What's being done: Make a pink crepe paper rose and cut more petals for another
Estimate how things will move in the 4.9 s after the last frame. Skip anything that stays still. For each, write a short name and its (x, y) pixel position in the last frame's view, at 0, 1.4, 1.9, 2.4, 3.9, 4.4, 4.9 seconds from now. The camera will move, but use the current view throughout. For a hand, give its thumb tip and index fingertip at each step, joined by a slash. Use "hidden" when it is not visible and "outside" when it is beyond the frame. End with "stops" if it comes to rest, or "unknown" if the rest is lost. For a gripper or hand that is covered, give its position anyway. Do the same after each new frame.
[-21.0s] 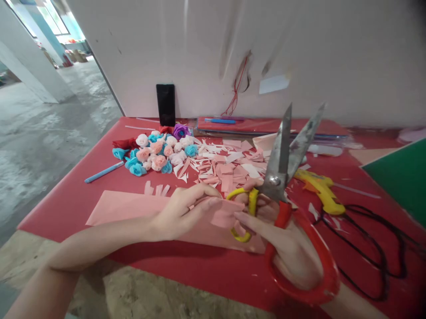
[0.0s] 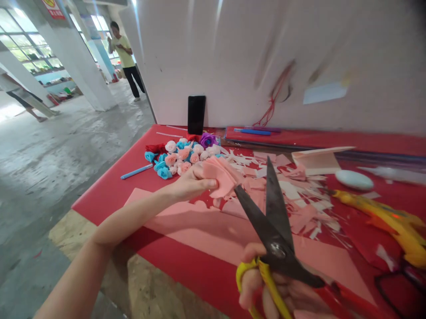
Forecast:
folded pink crepe paper stack: (220, 176) (228, 190) (222, 179) (216, 169) (258, 249) (260, 253) (254, 248)
left hand: (217, 183)/(215, 197) (222, 196)/(220, 206) (216, 183)/(210, 200) (212, 174)/(203, 194) (262, 247)/(261, 236) (256, 244)/(258, 242) (254, 235)/(248, 245)

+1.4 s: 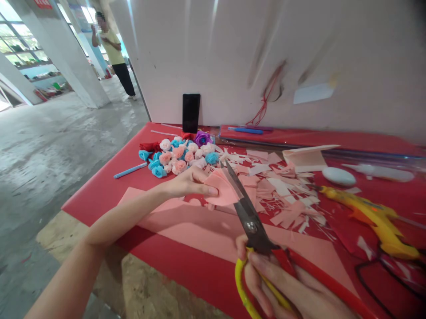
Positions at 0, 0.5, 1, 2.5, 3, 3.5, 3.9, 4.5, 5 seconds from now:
large scissors with red and yellow handles: hidden hidden hidden hidden hidden hidden (301, 201) (322, 200) (328, 207)
folded pink crepe paper stack: (222, 188) (215, 177) (209, 167) (250, 245) (251, 249) (246, 244) (248, 234) (246, 243) (246, 249)
left hand: (215, 193)/(214, 203) (209, 181)/(203, 198) (205, 172)/(197, 193) (253, 242)/(252, 232) (248, 240)/(249, 238) (246, 231)/(241, 241) (242, 239)/(224, 242) (237, 224)/(244, 232) (237, 226)/(246, 233)

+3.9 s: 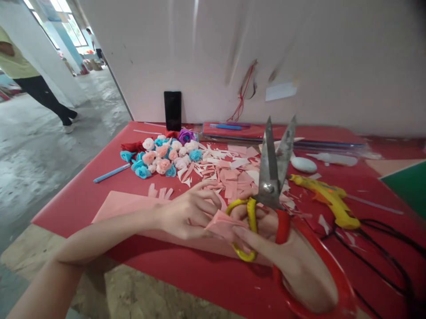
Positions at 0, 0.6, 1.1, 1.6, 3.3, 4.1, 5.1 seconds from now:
large scissors with red and yellow handles: (269, 190) (284, 188) (289, 193) (293, 197) (289, 195) (318, 212) (264, 190)
folded pink crepe paper stack: (226, 226) (223, 235) (223, 241) (223, 243) (222, 246) (223, 240) (224, 248)
left hand: (220, 231)/(205, 236) (216, 217)/(223, 224) (215, 220)/(224, 225) (213, 221)/(222, 226) (214, 231)/(206, 232) (218, 235)/(217, 230) (220, 235)/(221, 241)
right hand: (230, 221)/(235, 209) (248, 223)/(242, 227) (243, 227)/(247, 206) (245, 235)/(253, 218) (239, 225)/(249, 203) (239, 234)/(259, 215) (233, 216)/(239, 224)

